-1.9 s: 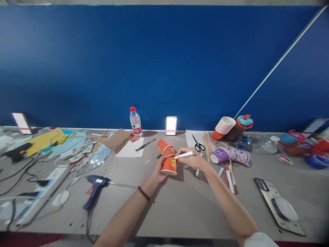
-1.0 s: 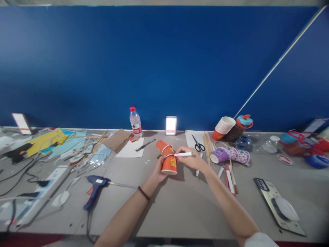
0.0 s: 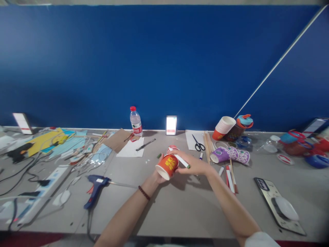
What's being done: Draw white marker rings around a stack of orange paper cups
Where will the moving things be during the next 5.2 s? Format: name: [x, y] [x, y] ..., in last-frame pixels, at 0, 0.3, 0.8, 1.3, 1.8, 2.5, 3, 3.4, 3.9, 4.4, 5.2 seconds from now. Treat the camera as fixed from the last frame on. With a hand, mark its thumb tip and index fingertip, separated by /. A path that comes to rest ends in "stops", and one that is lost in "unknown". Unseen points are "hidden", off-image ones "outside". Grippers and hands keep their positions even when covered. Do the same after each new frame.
stack of orange paper cups: [168, 164] [168, 161] [177, 157] [172, 163] [172, 164] [171, 167] [172, 162] [172, 157] [171, 159] stops
white marker pen: [181, 160] [179, 157] [187, 148] [192, 148] [189, 148] [185, 151] [187, 148] stops
left hand: [164, 153]/[177, 158] [168, 157]/[174, 167] [174, 161]/[175, 154] [169, 158]/[177, 158] [169, 158]/[178, 162] [166, 157]/[177, 160] [167, 152]/[175, 153] [170, 146]/[177, 149] [170, 149]/[175, 150] [170, 150]/[174, 147] [170, 151]/[174, 146]
right hand: [177, 172]/[168, 154] [174, 166]/[168, 153] [175, 153]/[182, 143] [183, 144]/[180, 141] [180, 147]/[181, 149] [177, 152]/[179, 154] [179, 148]/[177, 147] [181, 146]/[180, 146] [179, 148]/[179, 148] stops

